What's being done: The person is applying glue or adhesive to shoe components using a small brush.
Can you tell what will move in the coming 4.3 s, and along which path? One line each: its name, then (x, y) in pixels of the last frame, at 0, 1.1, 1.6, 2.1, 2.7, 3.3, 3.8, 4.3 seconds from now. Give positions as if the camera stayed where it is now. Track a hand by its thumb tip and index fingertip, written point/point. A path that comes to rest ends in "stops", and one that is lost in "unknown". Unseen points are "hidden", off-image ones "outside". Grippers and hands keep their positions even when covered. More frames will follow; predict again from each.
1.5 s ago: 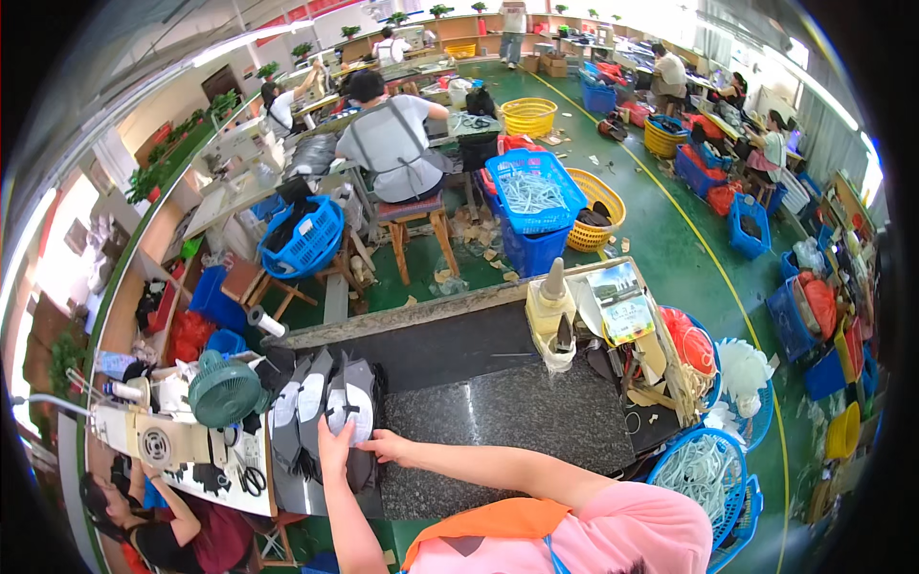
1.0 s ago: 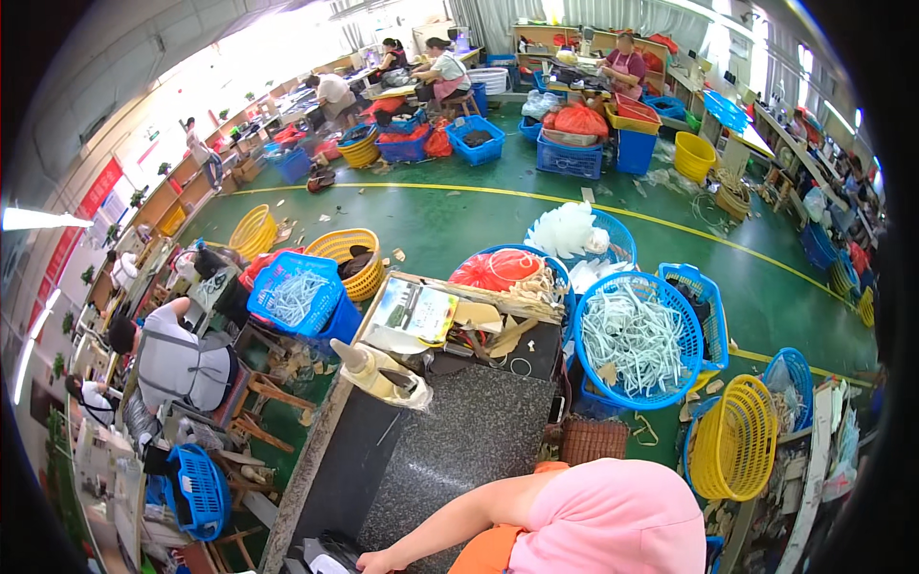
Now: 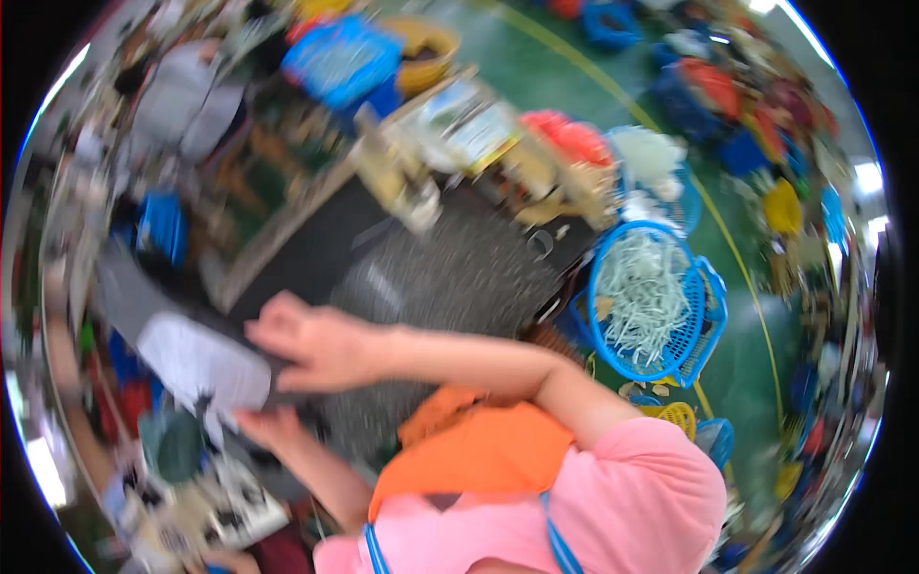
small glue brush: (414, 194) (414, 194) (399, 189) (418, 231) (437, 291) (395, 305) (415, 300) (447, 241)
stack of grey shoe pieces: (201, 362) (404, 305) (418, 299) stops
grey shoe piece with white patch: hidden hidden (382, 315) (413, 316) (403, 314) (407, 321) (405, 313) (316, 272)
left hand: (220, 400)/(226, 372) (406, 312)/(413, 308) (397, 331)/(390, 319) (421, 325)/(429, 318) (414, 325)/(417, 319) (417, 337)/(418, 325) (422, 333)/(422, 322) (335, 285)/(313, 274)
right hand: (291, 385)/(255, 330) (442, 312)/(441, 303) (407, 193)/(412, 186) (438, 222)/(432, 211) (458, 289)/(446, 288) (403, 305)/(400, 301) (437, 295)/(423, 294) (463, 243)/(462, 237)

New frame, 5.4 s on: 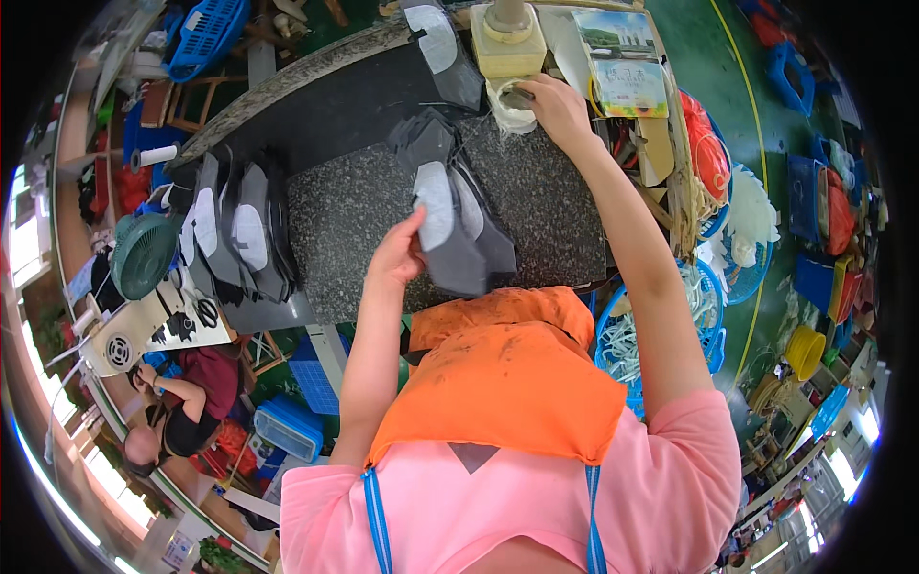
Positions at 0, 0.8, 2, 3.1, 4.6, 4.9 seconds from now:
small glue brush: (517, 95) (549, 111) (463, 118) (465, 133) (518, 94) (522, 98)
grey shoe piece with white patch: (435, 205) (387, 159) hidden (413, 37) stops
grey shoe piece with white patch: hidden (462, 205) (442, 203) (460, 198) (436, 198) (359, 95)
left hand: (422, 206)/(437, 208) (399, 185)/(412, 173) (446, 232)/(457, 225) (467, 229)/(453, 225) (430, 210)/(445, 206) (364, 118)/(343, 91)
right hand: (530, 98)/(524, 86) (554, 123)/(554, 103) (481, 120)/(475, 115) (472, 136)/(469, 127) (525, 91)/(524, 79) (530, 101)/(527, 90)

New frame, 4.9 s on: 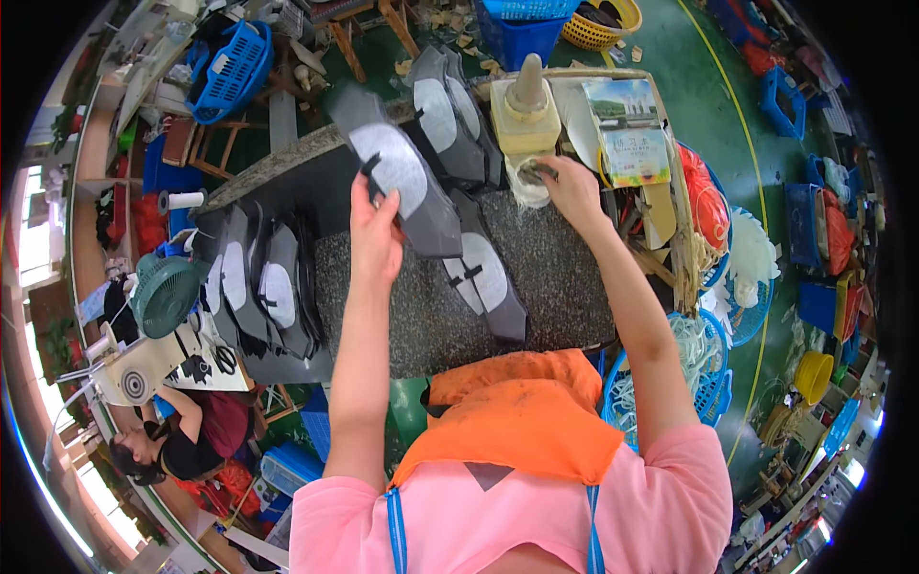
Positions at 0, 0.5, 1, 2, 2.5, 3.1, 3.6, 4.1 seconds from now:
small glue brush: (538, 171) (561, 207) (537, 266) (507, 239) (535, 281) (531, 162) (547, 158) (544, 163)
grey shoe piece with white patch: (392, 169) (420, 115) stops
grey shoe piece with white patch: (484, 271) (484, 271) (476, 264) (470, 269) (470, 268) (382, 184) (400, 115) (400, 115)
grey shoe piece with white patch: hidden hidden hidden hidden hidden (481, 263) (479, 255) (463, 276)
left hand: (397, 193)/(376, 164) (438, 254)/(427, 248) (490, 294)/(487, 297) (482, 289)/(484, 277) (480, 287)/(482, 278) (391, 217)/(375, 195) (455, 255)/(433, 249) (464, 291)/(450, 291)
right hand: (545, 174)/(543, 163) (566, 213)/(565, 200) (537, 265)/(535, 261) (507, 235)/(499, 228) (542, 280)/(536, 273) (545, 166)/(548, 157) (554, 160)/(564, 158) (516, 276)/(499, 292)

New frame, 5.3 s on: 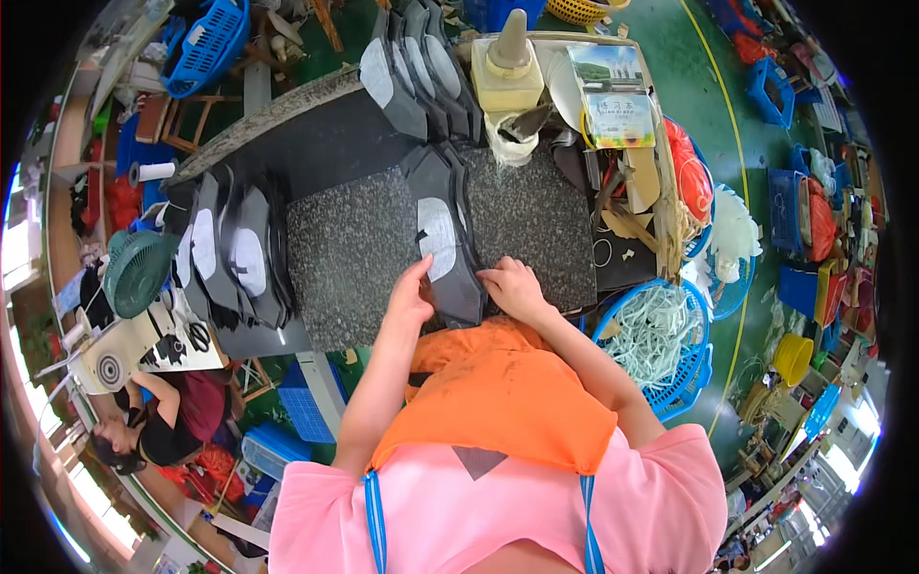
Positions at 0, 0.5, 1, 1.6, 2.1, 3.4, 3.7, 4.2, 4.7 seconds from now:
small glue brush: (526, 123) (519, 140) (464, 198) (491, 297) (507, 138) (502, 254) (507, 280) (455, 193) (496, 237)
grey shoe piece with white patch: (437, 238) (442, 241) (439, 245) (438, 245) (386, 231) (367, 89) stops
left hand: (429, 257)/(440, 257) (417, 229)/(439, 235) (441, 266)/(444, 266) (435, 266)/(442, 261) (377, 249)/(386, 227) (440, 255)/(436, 264) (442, 262)/(440, 269) (447, 270)/(452, 273) (438, 267)/(446, 265)
right hand: (487, 286)/(481, 279) (526, 135)/(530, 118) (468, 198)/(462, 187) (497, 300)/(494, 293) (522, 150)/(519, 138) (496, 258)/(491, 247) (506, 282)/(501, 275) (455, 193)/(451, 186) (495, 241)/(490, 229)

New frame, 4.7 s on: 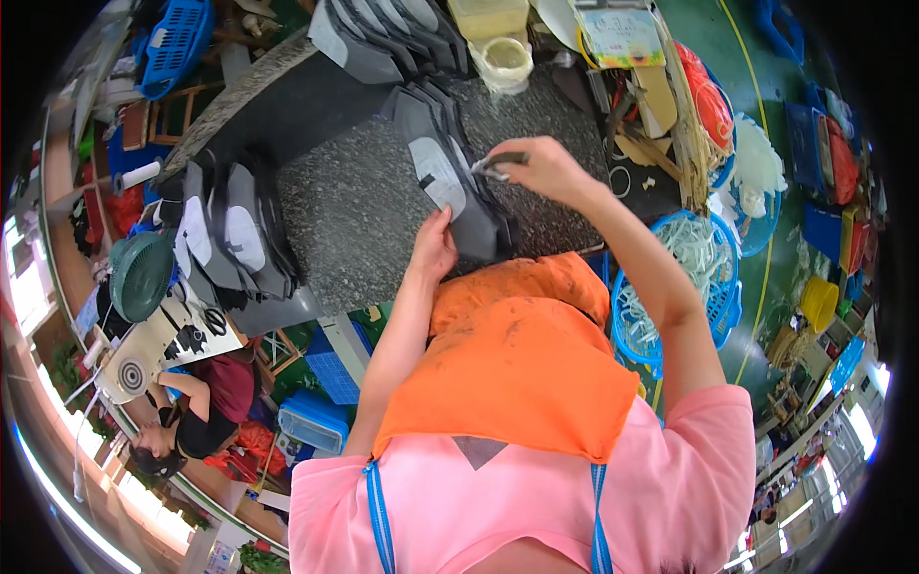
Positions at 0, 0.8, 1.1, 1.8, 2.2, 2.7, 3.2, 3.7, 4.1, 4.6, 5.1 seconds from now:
small glue brush: (498, 162) (522, 63) (476, 146) (496, 228) (466, 122) (498, 191) (519, 95) (520, 56) (487, 140) (507, 204) (453, 122)
grey shoe piece with white patch: (438, 177) (322, 33) stops
grey shoe piece with white patch: hidden (446, 184) (452, 190) (445, 190) (455, 196) (445, 184) (266, 70) (308, 35) stops
left hand: (445, 204)/(454, 201) (356, 107)/(341, 109) (456, 208)/(439, 200) (447, 210)/(448, 211) (459, 209)/(470, 209) (451, 203)/(460, 200) (289, 89)/(279, 71) (365, 124)/(355, 119) (466, 204)/(460, 196) (460, 197)/(454, 189) (470, 202)/(464, 192)
right hand: (502, 170)/(496, 157) (529, 68)/(525, 53) (480, 150)/(477, 141) (501, 226)/(495, 222) (477, 129)/(472, 119) (507, 210)/(502, 204) (525, 101)/(525, 90) (523, 63)/(526, 56) (488, 145)/(488, 139) (514, 213)/(513, 205) (471, 129)/(464, 121)

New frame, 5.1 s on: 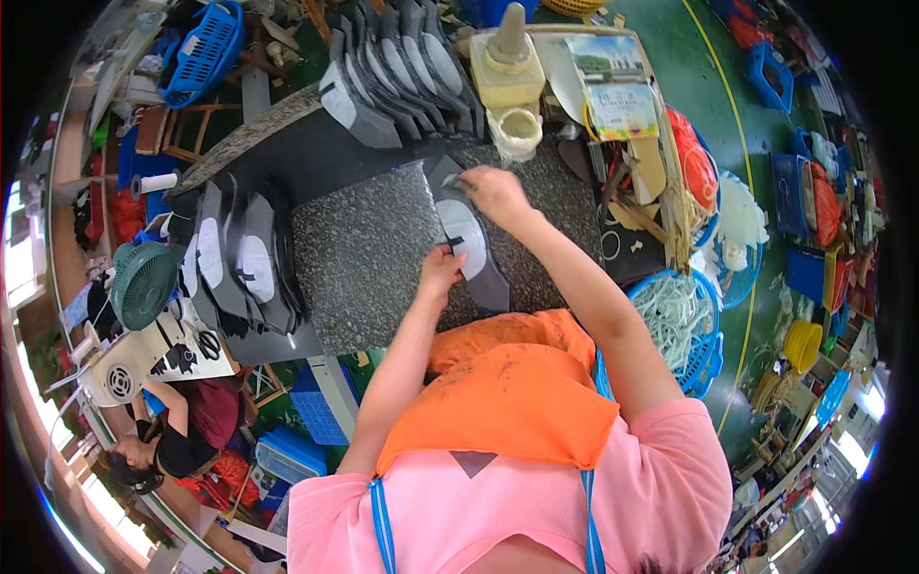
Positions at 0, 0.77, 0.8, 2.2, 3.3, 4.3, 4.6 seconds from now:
small glue brush: (457, 182) (522, 119) stops
grey shoe piece with white patch: (462, 238) (346, 76) (348, 76) (335, 87) stops
stack of grey shoe pieces: (258, 267) (258, 267) (258, 267) (296, 262) (421, 257) (463, 223) (465, 221)
stack of grey shoe pieces: (213, 253) (213, 253) (213, 253) (253, 265) (310, 309) stops
stack of grey shoe pieces: (191, 267) (191, 267) (191, 267) (191, 267) (240, 312) (266, 313) (266, 313)
left hand: (465, 258)/(459, 247) (350, 90)/(340, 79) (357, 85)/(346, 75) (296, 278)/(270, 284) (289, 327)/(243, 342) (355, 284)/(341, 270) (464, 246)/(450, 240)
right hand: (471, 188)/(465, 180) (572, 174)/(590, 166) (572, 183)/(588, 176) (334, 270)/(351, 240) (466, 279)/(482, 246) (490, 256)/(510, 211) (500, 239)/(500, 231)

